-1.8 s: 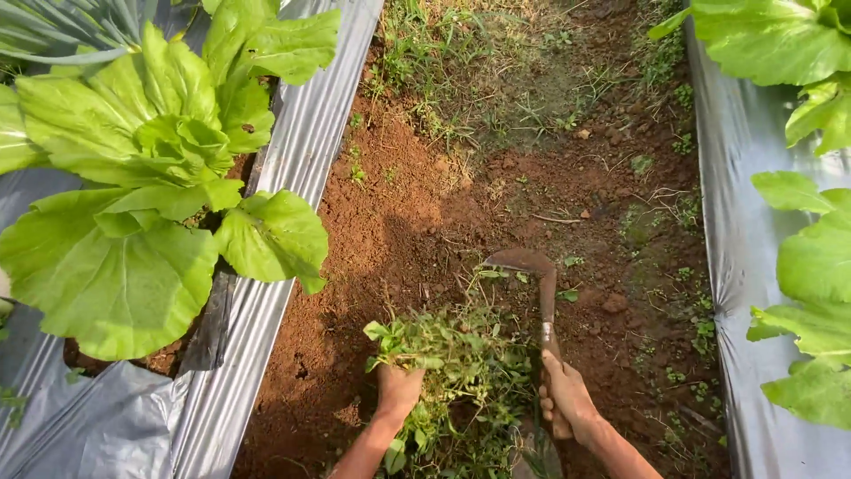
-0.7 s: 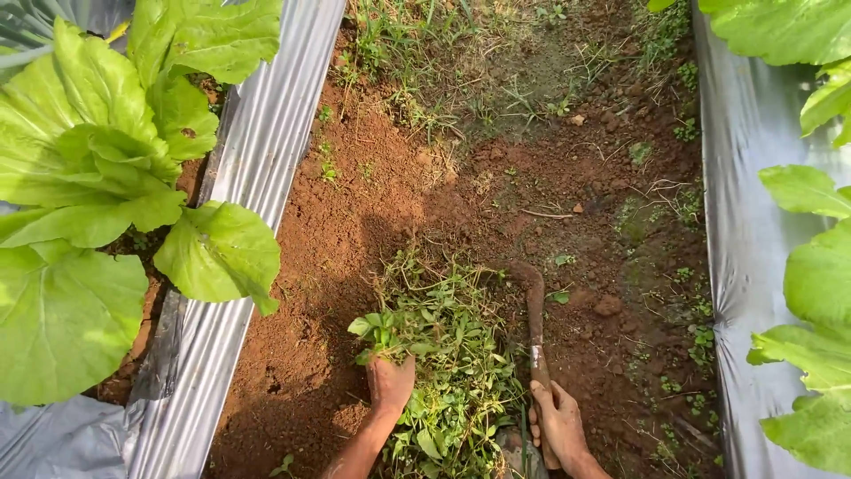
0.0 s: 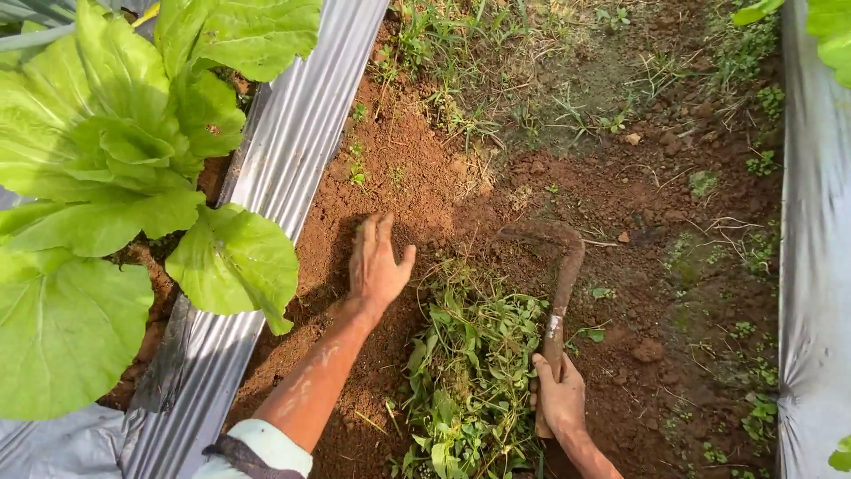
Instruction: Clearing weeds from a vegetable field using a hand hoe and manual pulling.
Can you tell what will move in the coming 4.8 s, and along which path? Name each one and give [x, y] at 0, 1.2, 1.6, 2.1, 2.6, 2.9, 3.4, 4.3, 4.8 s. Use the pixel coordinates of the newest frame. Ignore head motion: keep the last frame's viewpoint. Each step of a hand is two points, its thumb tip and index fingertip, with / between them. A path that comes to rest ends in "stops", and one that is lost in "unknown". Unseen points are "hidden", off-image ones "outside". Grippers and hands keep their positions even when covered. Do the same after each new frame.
rusty curved hand hoe with wooden handle: [557, 314] [518, 266] [519, 268] [519, 271] [517, 269] [518, 268] [516, 269] [520, 209] [489, 192]
left hand: [413, 245]/[389, 214] [372, 222]/[376, 203] [380, 199]/[390, 160] [373, 159]/[358, 147] [393, 192]/[399, 165] [396, 209]/[401, 214] [397, 187]/[400, 196] [434, 365]/[433, 362] [447, 406]/[448, 402]
right hand: [538, 358]/[536, 357] [525, 324]/[519, 304] [523, 325]/[511, 316] [525, 325]/[517, 311] [523, 324]/[509, 319] [524, 325]/[511, 310] [523, 326]/[511, 311] [507, 252]/[506, 261] [477, 230]/[478, 237]

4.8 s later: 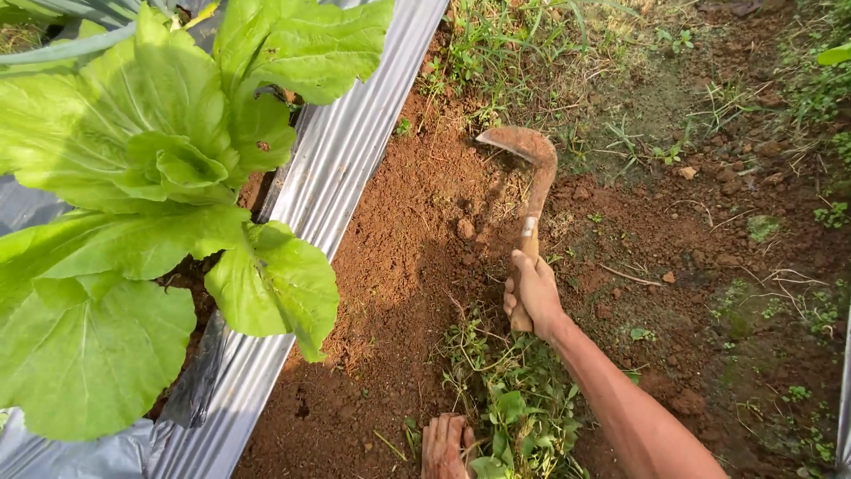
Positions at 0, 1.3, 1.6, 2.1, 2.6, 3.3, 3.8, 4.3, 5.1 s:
rusty curved hand hoe with wooden handle: [532, 218] [572, 256] [512, 307] [502, 297] [492, 266] [516, 227] [595, 235] [613, 196] [525, 257]
right hand: [516, 256]/[516, 263] [557, 294]/[552, 302] [526, 352]/[524, 363] [512, 339]/[506, 338] [504, 305]/[499, 306] [505, 266]/[501, 270] [573, 265]/[572, 276] [582, 221]/[577, 230] [529, 300]/[527, 307]

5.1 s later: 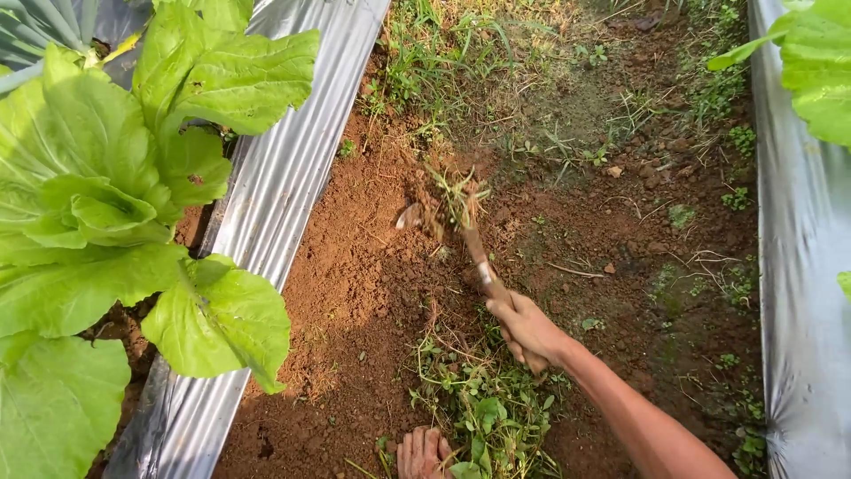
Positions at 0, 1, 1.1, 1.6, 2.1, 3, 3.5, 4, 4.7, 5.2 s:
rusty curved hand hoe with wooden handle: [481, 263] [575, 272] [551, 316] [523, 336] [576, 418] [605, 378] [618, 371] [585, 376] [527, 378] [554, 374]
pile of pulled green weeds: [484, 402] [484, 402] [484, 402] [484, 402] [487, 429] [501, 425] [479, 377] [464, 386] [476, 393] [479, 391]
left hand: [442, 436]/[438, 438] [441, 436]/[440, 435] [442, 436]/[442, 432] [442, 438]/[440, 434] outside/[455, 424] [491, 413]/[498, 347] [443, 315]/[412, 302] [420, 362]/[410, 373] [443, 391]/[419, 379] [436, 397]/[434, 380]
right hand: [489, 304]/[489, 311] [557, 307]/[553, 315] [540, 356]/[539, 365] [523, 382]/[518, 389] [572, 471]/[571, 467] [585, 419]/[581, 429] [597, 413]/[594, 420] [569, 422]/[568, 427] [537, 444]/[536, 428] [559, 436]/[562, 406]

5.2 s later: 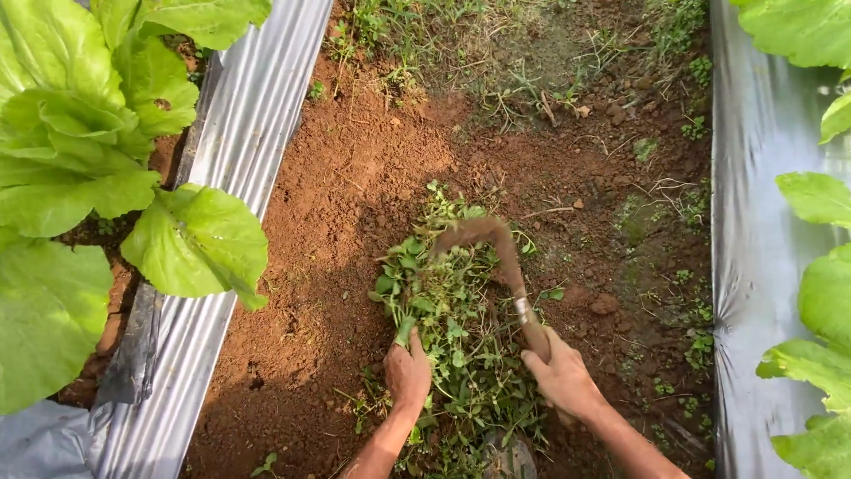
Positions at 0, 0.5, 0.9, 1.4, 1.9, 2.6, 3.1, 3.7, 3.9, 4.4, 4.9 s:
rusty curved hand hoe with wooden handle: [521, 303] [639, 261] [492, 302] [554, 279] [475, 348] [563, 272] [568, 295] [548, 257] [542, 247] [494, 310] [493, 212]
pile of pulled green weeds: [452, 322] [453, 290] [445, 307] [450, 312] [420, 351] [457, 365] [436, 367] [434, 369] [437, 366] [431, 367] [435, 373]
left hand: [414, 335]/[412, 322] [423, 286]/[395, 282] [411, 331]/[418, 346] [386, 336]/[375, 329] [379, 279]/[348, 259] [449, 387]/[414, 351] [401, 382]/[377, 369] [412, 383]/[375, 364] [412, 383]/[369, 364] [414, 386]/[375, 367] [417, 387]/[375, 369]
right hand: [525, 356]/[529, 332] [580, 327]/[594, 322] [502, 363]/[504, 347] [544, 333]/[545, 324] [491, 411]/[494, 400] [532, 309]/[540, 312] [541, 334]/[544, 337] [529, 296]/[528, 296] [529, 291]/[530, 283] [499, 362]/[498, 358] [476, 252]/[478, 251]

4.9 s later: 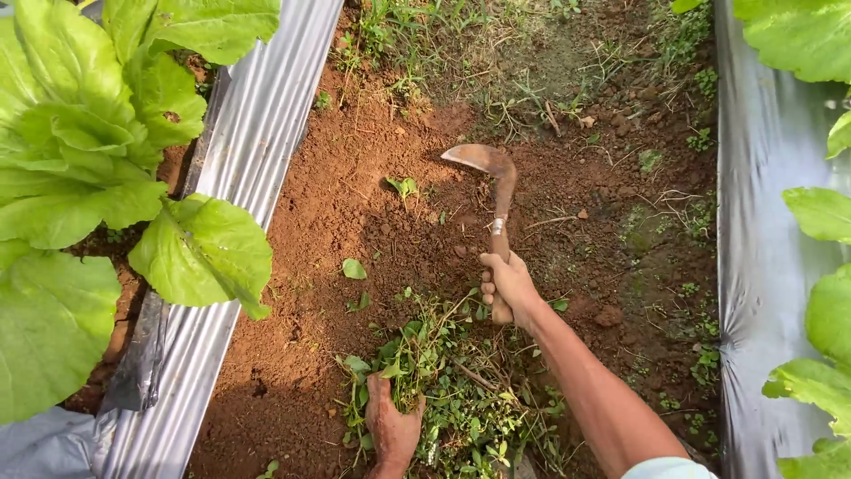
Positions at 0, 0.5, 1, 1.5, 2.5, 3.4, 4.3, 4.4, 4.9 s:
rusty curved hand hoe with wooden handle: [500, 220] [551, 228] [476, 297] [480, 308] [553, 353] [590, 342] [599, 300] [617, 293] [562, 318]
pile of pulled green weeds: [441, 379] [444, 380] [441, 374] [440, 376] [467, 357] [475, 277] [492, 293] [496, 282] [493, 302]
left hand: [423, 394]/[382, 374] [421, 392]/[386, 374] [422, 393]/[386, 371] [421, 395]/[386, 373] [484, 367]/[429, 356] [490, 278]/[435, 254] [469, 295]/[465, 291] [482, 266]/[475, 270] [463, 308]/[439, 293]
right hand: [483, 259]/[485, 259] [524, 266]/[529, 265] [484, 345]/[482, 336] [482, 356]/[482, 349] [528, 402]/[531, 403] [554, 387]/[561, 384] [568, 351]/[574, 357] [577, 340]/[585, 349] [541, 370]/[545, 364]

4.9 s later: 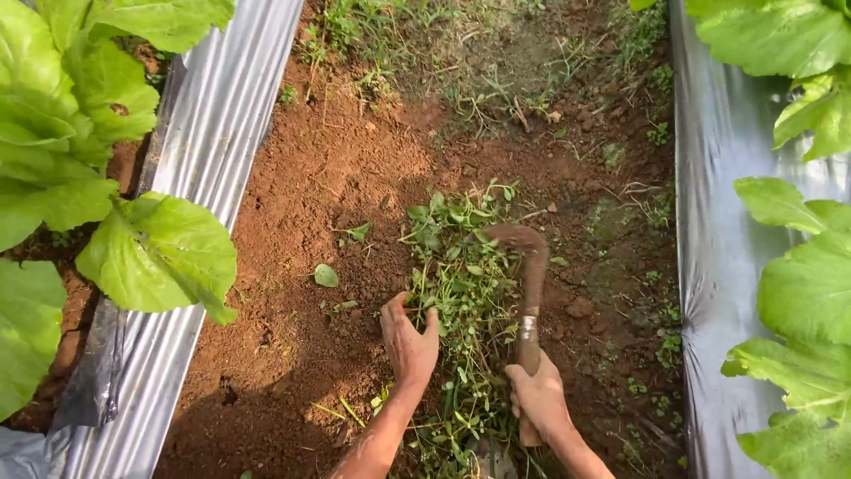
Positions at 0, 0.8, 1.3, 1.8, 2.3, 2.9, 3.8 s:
rusty curved hand hoe with wooden handle: [529, 317] [578, 300] [587, 264] [538, 274] [504, 309] [480, 290] [512, 298]
pile of pulled green weeds: [463, 303] [468, 307] [462, 318] [433, 332] [458, 347] [462, 353] [462, 354]
left hand: [433, 310]/[409, 296] [425, 331]/[413, 304] [418, 396]/[404, 361] [377, 294]/[331, 235] [444, 421]/[431, 378] [449, 416]/[434, 376] [436, 414]/[436, 375]
right hand: [510, 369]/[514, 362] [535, 343]/[539, 344] [541, 306]/[549, 307] [508, 323]/[517, 324] [490, 360]/[493, 355] [482, 343]/[484, 337] [499, 348]/[502, 345]

